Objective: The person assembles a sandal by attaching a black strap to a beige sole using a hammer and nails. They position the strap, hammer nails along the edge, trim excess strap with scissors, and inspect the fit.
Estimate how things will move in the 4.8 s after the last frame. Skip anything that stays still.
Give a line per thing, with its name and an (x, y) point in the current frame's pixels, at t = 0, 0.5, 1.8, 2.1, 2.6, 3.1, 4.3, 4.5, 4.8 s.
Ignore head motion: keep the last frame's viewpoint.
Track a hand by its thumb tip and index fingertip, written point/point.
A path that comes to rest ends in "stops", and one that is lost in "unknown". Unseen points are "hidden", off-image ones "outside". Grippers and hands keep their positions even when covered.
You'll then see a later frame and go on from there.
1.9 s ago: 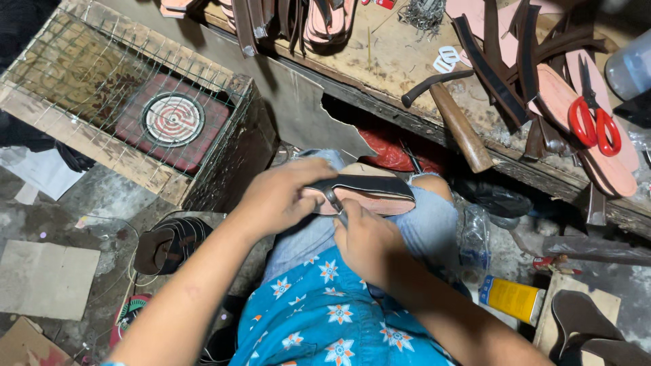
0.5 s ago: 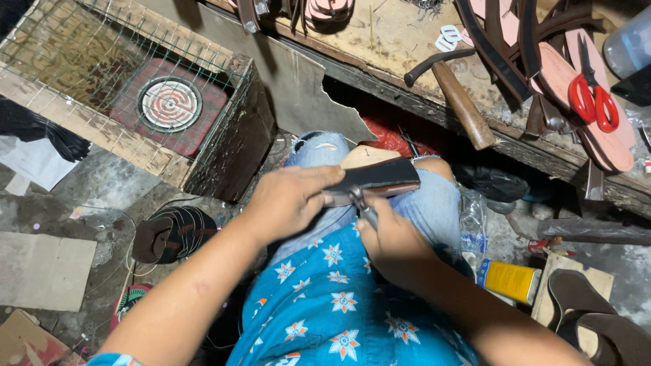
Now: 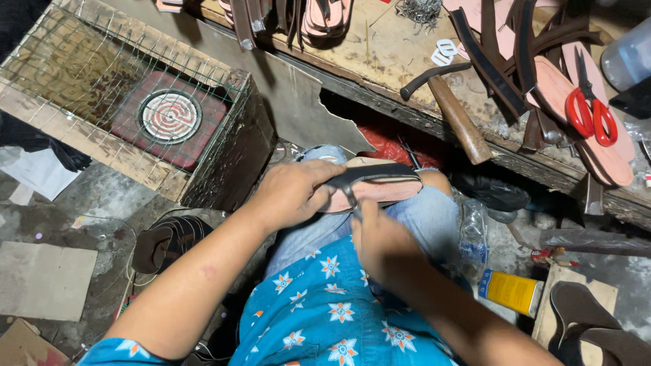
black shoe on wooden last with pink insole: (361, 185) (364, 186) (349, 176) (387, 174) (389, 205) (386, 214) (379, 215) (377, 216) (412, 205)
metal pincers: (354, 203) (348, 206) (409, 176) (438, 181) (476, 232) (484, 240) (463, 243) (460, 244) (443, 207)
left hand: (326, 191)/(343, 168) (336, 188)/(339, 172) (353, 163)/(337, 122) (385, 184)/(382, 136) (432, 226)/(446, 185) (429, 241)/(450, 198) (430, 239)/(452, 211) (431, 236)/(451, 210) (430, 200)/(426, 178)
right hand: (356, 224)/(364, 208) (354, 232)/(361, 224) (371, 194)/(391, 174) (409, 189)/(421, 183) (469, 249)/(470, 231) (479, 253)/(487, 248) (457, 261)/(465, 234) (452, 261)/(461, 253) (431, 215)/(447, 208)

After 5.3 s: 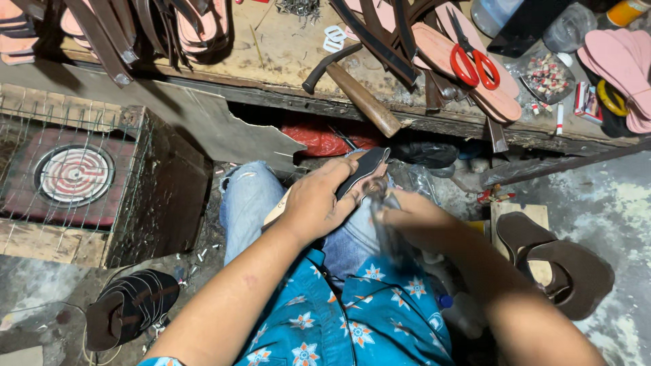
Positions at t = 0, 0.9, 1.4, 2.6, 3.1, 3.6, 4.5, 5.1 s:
black shoe on wooden last with pink insole: (341, 187) (339, 192) (338, 189) (346, 182) (325, 180) (327, 217) (293, 169) (295, 177)
metal pincers: (380, 208) (374, 204) (366, 192) (366, 187) (390, 255) (377, 238) hidden hidden
left hand: (359, 193)/(356, 169) (358, 201)/(354, 174) (346, 184)/(350, 156) (354, 192)/(343, 157) (315, 164)/(332, 151) (286, 173)/(325, 191) (267, 170)/(300, 162) (273, 188)/(299, 171)
right hand: (381, 215)/(382, 219) (371, 215)/(381, 202) (367, 207)/(379, 201) (373, 202)/(377, 183) (389, 247)/(394, 225) (388, 211)/(386, 179) (341, 237)/(332, 226) (342, 235)/(336, 230)

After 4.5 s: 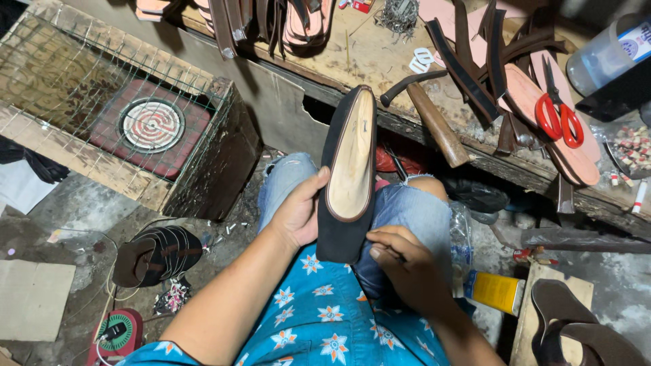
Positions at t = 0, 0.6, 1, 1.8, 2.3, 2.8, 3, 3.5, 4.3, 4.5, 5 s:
black shoe on wooden last with pink insole: (348, 175) (350, 182) (346, 181) (327, 211) (299, 175) (304, 173) (290, 161) (322, 188) (330, 221) (329, 201) (322, 175)
metal pincers: hidden hidden hidden hidden hidden hidden hidden (391, 265) (401, 276) (371, 222) (354, 200)
left hand: (325, 169)/(356, 170) (328, 188)/(354, 178) (319, 175)/(357, 174) (287, 215)/(319, 225) (309, 173)/(301, 139) (313, 170)/(309, 147) (297, 155)/(289, 126) (333, 202)/(336, 167) (354, 255)/(366, 227) (343, 211)/(346, 180) (317, 179)/(322, 149)
right hand: (376, 253)/(370, 239) (377, 251)/(371, 244) (377, 248)/(386, 209) (341, 233)/(347, 192) (321, 196)/(329, 159) (383, 219)/(385, 193) (416, 291)/(427, 249) (396, 277)/(390, 244) (398, 298)/(384, 286) (360, 235)/(361, 226) (340, 201)/(330, 198)

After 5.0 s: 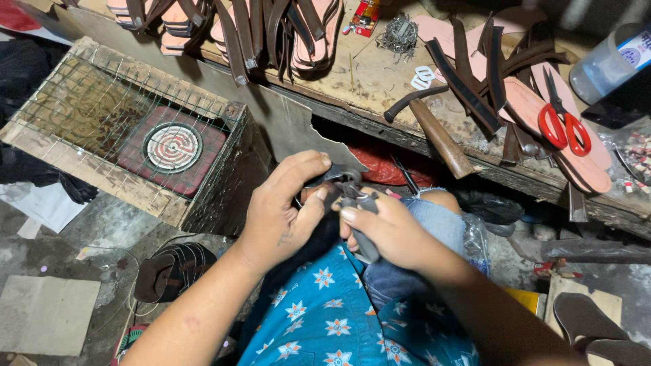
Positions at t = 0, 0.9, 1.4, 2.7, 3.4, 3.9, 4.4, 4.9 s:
black shoe on wooden last with pink insole: (325, 188) (329, 194) (312, 172) (326, 198) (303, 183) (305, 203) (318, 210) (314, 193)
metal pincers: (358, 211) (406, 197) (346, 188) (353, 215) (328, 195) (331, 231) (354, 246) (336, 217)
left hand: (321, 192)/(324, 165) (372, 206)/(383, 171) (317, 178)/(315, 147) (323, 202)/(327, 178) (294, 174)/(301, 156) (306, 199)/(312, 185) (326, 230)/(323, 202) (311, 200)/(312, 179)
right hand: (345, 214)/(336, 211) (411, 226)/(419, 180) (341, 196)/(351, 176) (356, 232)/(362, 185) (328, 209)/(335, 191) (325, 260)/(327, 244) (350, 281)/(346, 282) (324, 215)/(332, 211)

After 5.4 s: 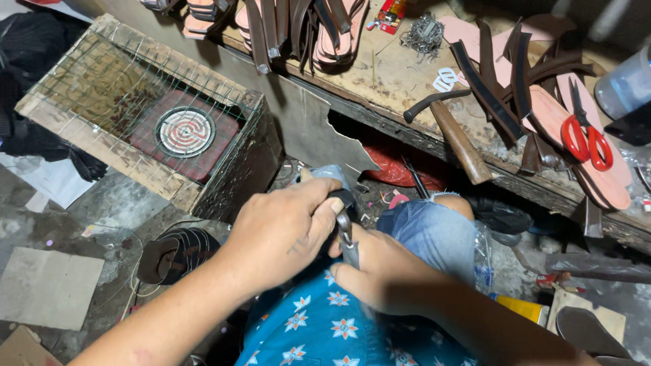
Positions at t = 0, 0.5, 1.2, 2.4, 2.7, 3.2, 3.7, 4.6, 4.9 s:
black shoe on wooden last with pink insole: (336, 201) (337, 206) (334, 199) (335, 195) (338, 205) (330, 203) (312, 196) (339, 182) (337, 194)
metal pincers: (348, 242) (359, 242) (346, 226) (353, 226) (345, 248) (344, 239) (384, 252) (367, 186) (352, 236)
left hand: (333, 207)/(336, 198) (337, 229)/(326, 210) (332, 202)/(343, 179) (332, 212)/(331, 188) (335, 219)/(339, 194) (322, 205)/(317, 191) (297, 174)/(286, 170) (342, 179)/(323, 173) (329, 203)/(317, 186)
right hand: (336, 269)/(335, 249) (356, 274)/(344, 269) (340, 250)/(349, 228) (337, 225)/(344, 219) (338, 284)/(344, 248) (337, 266)/(323, 258) (380, 273)/(350, 268) (354, 180)/(367, 163) (352, 254)/(338, 235)

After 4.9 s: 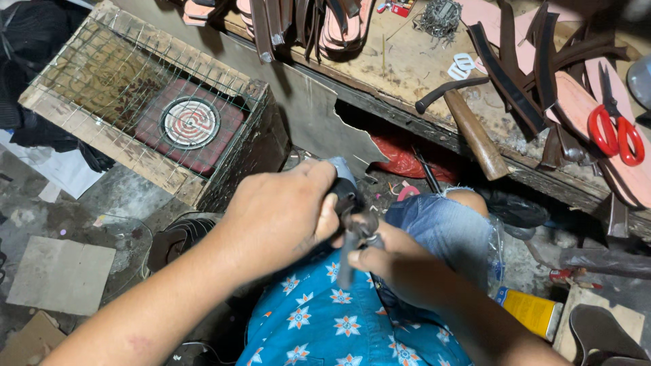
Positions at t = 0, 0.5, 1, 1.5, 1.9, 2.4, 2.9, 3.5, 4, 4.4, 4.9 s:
black shoe on wooden last with pink insole: (342, 195) (339, 207) (344, 180) (346, 199) (346, 192) (332, 205) (335, 201) (362, 184) (371, 204) (364, 207) (363, 208)
metal pincers: (358, 236) (382, 254) (356, 207) (377, 232) (359, 216) (339, 227) (354, 233) (362, 217) (367, 238) (367, 229) (347, 229)
left hand: (334, 205)/(321, 186) (349, 248)/(337, 229) (336, 188)/(318, 174) (359, 227)/(339, 210) (342, 208)/(326, 191) (325, 209)/(325, 187) (333, 220)/(327, 200) (338, 194)/(343, 174) (352, 217)/(353, 197) (347, 217)/(351, 199) (338, 215)/(348, 199)
right hand: (358, 255)/(343, 234) (386, 275)/(373, 279) (342, 209)/(350, 195) (374, 258)/(373, 240) (347, 222)/(357, 209) (346, 253)/(341, 222) (349, 235)/(357, 230) (356, 235)/(355, 217) (363, 244)/(350, 234) (357, 234)/(364, 219) (348, 257)/(357, 243)

